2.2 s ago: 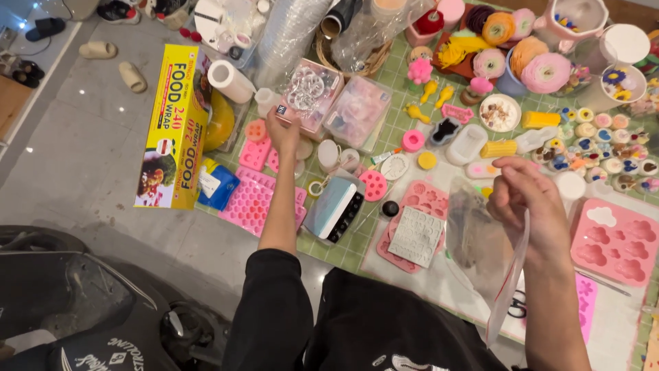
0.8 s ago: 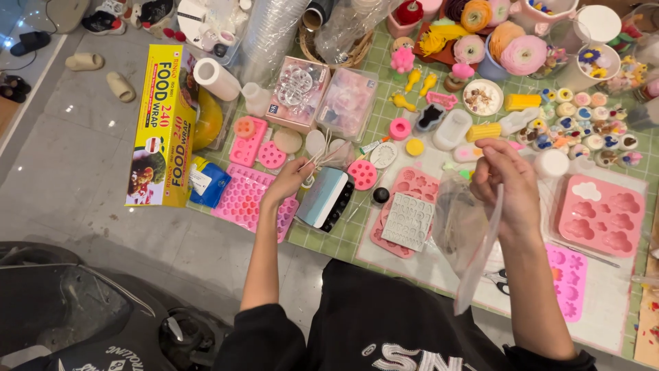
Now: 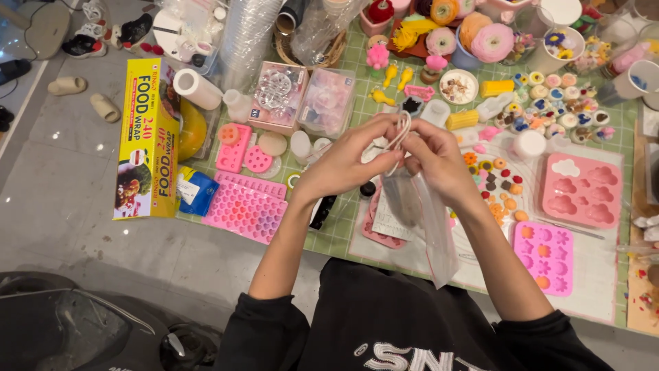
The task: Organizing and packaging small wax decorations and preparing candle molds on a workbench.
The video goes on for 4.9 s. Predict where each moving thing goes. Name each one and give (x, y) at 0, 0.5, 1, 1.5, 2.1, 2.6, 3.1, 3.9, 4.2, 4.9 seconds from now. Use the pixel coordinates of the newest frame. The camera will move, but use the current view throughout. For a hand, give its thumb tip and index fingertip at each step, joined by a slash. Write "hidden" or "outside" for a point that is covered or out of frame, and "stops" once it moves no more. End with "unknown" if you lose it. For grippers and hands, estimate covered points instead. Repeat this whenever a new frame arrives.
clear zip bag: (422, 218) (474, 230) (515, 241) (488, 239) (477, 193) (463, 186) (469, 167) (475, 165) (441, 176) (492, 185)
white wick string: (397, 134) (463, 71) (480, 157) (445, 156) (445, 193) (448, 171) (465, 161) (499, 151) (457, 180) hidden
left hand: (399, 158)/(394, 147) (482, 85)/(498, 20) (500, 196)/(509, 139) (462, 161)/(459, 154) (464, 210)/(464, 204) (470, 180)/(465, 185) (483, 163)/(483, 170) (492, 154)/(489, 134) (444, 174)/(442, 173) (467, 180)/(482, 142)
right hand: (406, 133)/(391, 134) (428, 170)/(432, 133) (464, 182)/(452, 186) (450, 178)/(439, 157) (528, 111)/(511, 116) (486, 127)/(490, 118) (489, 176)/(486, 148) (498, 143)/(492, 138) (483, 152)/(479, 142) (508, 136)/(508, 115)

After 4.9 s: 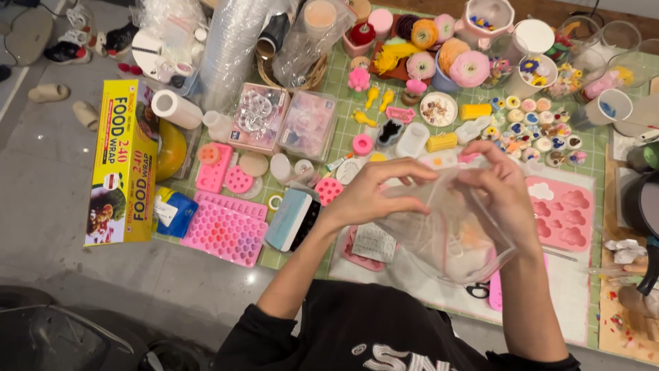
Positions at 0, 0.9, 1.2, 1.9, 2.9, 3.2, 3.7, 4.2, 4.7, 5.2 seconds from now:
clear zip bag: (448, 227) (466, 196) (463, 202) (472, 199) (462, 206) (447, 207) (434, 209) (437, 215) (445, 204) (432, 203)
left hand: (422, 222)/(436, 185) (437, 165)/(437, 160) (428, 165)/(421, 168) (415, 173)/(413, 172) (432, 193)/(430, 186) (422, 191)/(419, 187) (424, 188)/(424, 187) (439, 199)/(438, 193) (437, 198)/(430, 195) (396, 204)/(371, 202)
right hand: (465, 176)/(465, 155) (534, 185)/(519, 187) (552, 187)/(539, 195) (570, 181)/(550, 192) (530, 180)/(519, 190) (496, 185)/(491, 196) (442, 191)/(443, 193) (438, 198)/(440, 197) (481, 181)/(473, 186) (502, 175)/(490, 180)

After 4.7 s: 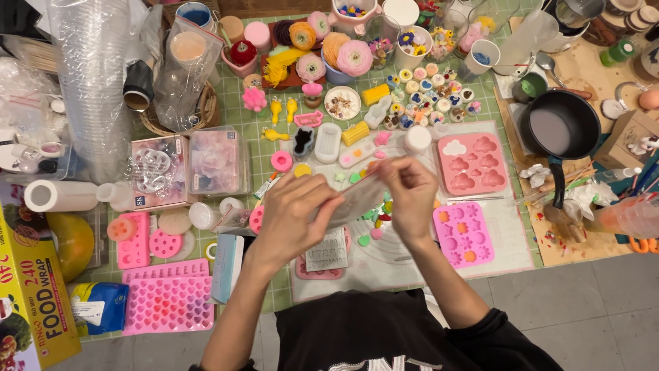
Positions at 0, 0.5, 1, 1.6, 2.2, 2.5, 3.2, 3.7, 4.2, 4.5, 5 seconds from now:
clear zip bag: (355, 201) (349, 200) (328, 161) (175, 81) (184, 85) (174, 76) (188, 97) (192, 91) (196, 66) (195, 71) (187, 76)
small bag of metal wick tabs: (233, 218) (233, 218) (233, 218) (233, 218) (233, 218) (233, 218) (209, 194) (189, 173) (187, 142) (184, 139) (184, 148)
left hand: (342, 200)/(334, 200) (316, 213)/(291, 221) (306, 179)/(313, 172) (174, 117)/(154, 94) (184, 118)/(178, 104) (196, 96)/(177, 81) (243, 224)/(231, 219) (188, 167)/(188, 168) (207, 93)/(200, 94) (204, 100)/(207, 99) (200, 104)/(194, 106)
right hand: (382, 166)/(378, 171) (399, 151)/(392, 159) (433, 128)/(414, 116) (449, 138)/(443, 131) (390, 153)/(382, 148) (338, 161)/(328, 160) (217, 72)/(213, 74) (218, 78)/(221, 89) (208, 76)/(215, 89) (209, 87)/(213, 98) (203, 97)/(203, 104)

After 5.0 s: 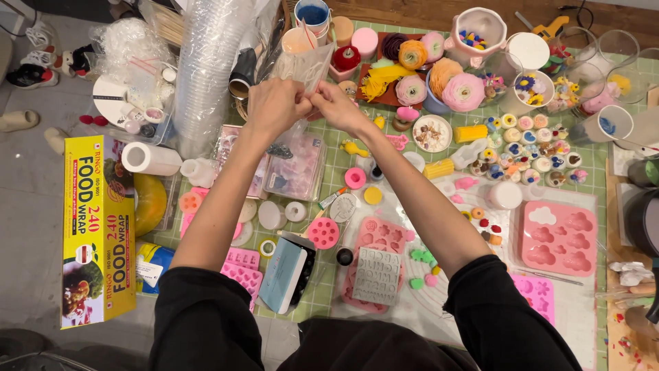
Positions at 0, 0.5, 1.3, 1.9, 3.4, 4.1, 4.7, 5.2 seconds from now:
clear zip bag: (302, 70) (304, 71) (298, 70) (295, 67) (300, 84) (294, 84) (285, 89) (293, 81)
small bag of metal wick tabs: (282, 144) (283, 145) (295, 147) (292, 144) (309, 128) (288, 88) hidden hidden
left hand: (306, 102)/(299, 101) (304, 105)/(297, 103) (306, 100)/(299, 108) (296, 92)/(289, 106) (299, 104)/(294, 113) (249, 11)/(250, 33) (331, 92)/(327, 78) (325, 113)/(312, 96)
right hand: (308, 93)/(305, 98) (310, 96)/(303, 101) (305, 109)/(298, 109) (303, 100)/(306, 102) (332, 110)/(336, 117) (317, 93)/(317, 97) (334, 84)/(331, 89) (325, 85)/(324, 95)

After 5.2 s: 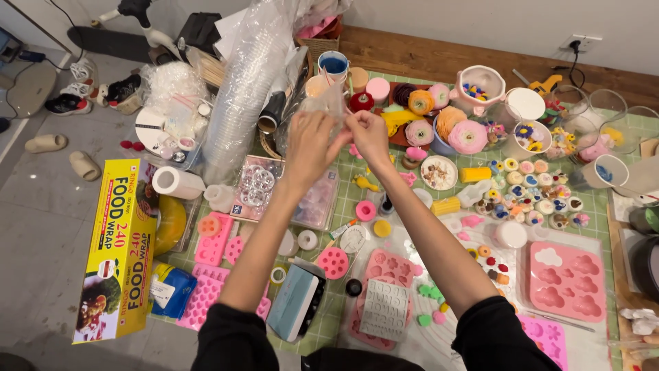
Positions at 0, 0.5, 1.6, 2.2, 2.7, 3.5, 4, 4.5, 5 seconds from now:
clear zip bag: (319, 108) (311, 116) (302, 125) (304, 124) (303, 127) (311, 127) (302, 122) stops
light blue box of dye bottles: (295, 301) (295, 301) (295, 301) (295, 301) (295, 301) (295, 301) (292, 283) (286, 292) (315, 274)
round pink silicone mold: (332, 263) (332, 263) (332, 263) (332, 263) (332, 263) (332, 263) (332, 263) (326, 256) (397, 236)
left hand: (347, 137)/(337, 122) (302, 136)/(301, 136) (266, 143)/(262, 146) (279, 135)/(275, 139) (284, 132)/(281, 134) (299, 122)/(295, 124) (285, 311)/(258, 288) (260, 320)/(257, 307) (289, 300)/(287, 286)
right hand: (346, 114)/(343, 123) (332, 112)/(320, 69) (330, 88)/(329, 83) (321, 96)/(318, 94) (314, 110)/(314, 108) (315, 124)/(311, 109) (371, 256)/(367, 240) (335, 263)/(330, 238) (403, 221)/(396, 216)

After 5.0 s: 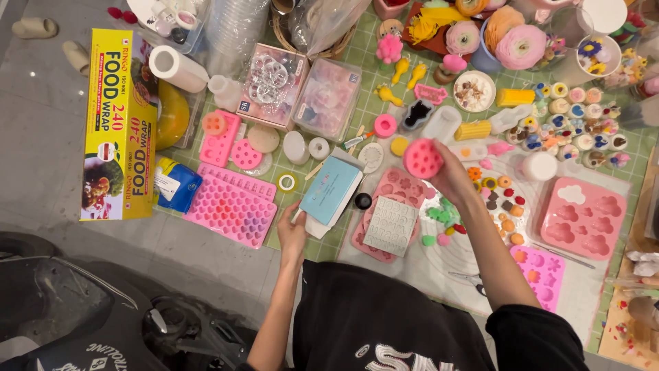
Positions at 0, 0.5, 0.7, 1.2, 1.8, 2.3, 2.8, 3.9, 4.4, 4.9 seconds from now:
light blue box of dye bottles: (331, 192) (311, 208) (283, 236) (277, 235) (315, 193) (320, 189) stops
round pink silicone mold: (422, 159) (385, 180) (338, 199) (330, 199) (368, 206) (391, 211) (470, 158) (247, 153) (246, 139) (250, 141)
small dark bottle with black cap: (362, 201) (362, 201) (362, 201) (362, 201) (345, 207) (361, 205) (393, 116) (359, 104) stops
flat wooden stick: (315, 170) (315, 170) (306, 175) (335, 169) (353, 164) stops
left hand: (304, 212)/(302, 200) (285, 234)/(281, 222) (257, 264)/(254, 251) (254, 265)/(251, 252) (287, 221)/(284, 207) (302, 201)/(296, 186) (396, 130)/(389, 109) (246, 155)/(241, 155) (245, 133)/(238, 139) (257, 133)/(241, 130)
right hand: (430, 145)/(423, 141) (372, 164)/(368, 159) (321, 192)/(313, 175) (319, 186)/(323, 178) (347, 195)/(347, 182) (360, 200)/(368, 184) (436, 135)/(437, 127) (389, 190)/(375, 185) (409, 201)/(398, 197) (401, 195)/(392, 194)

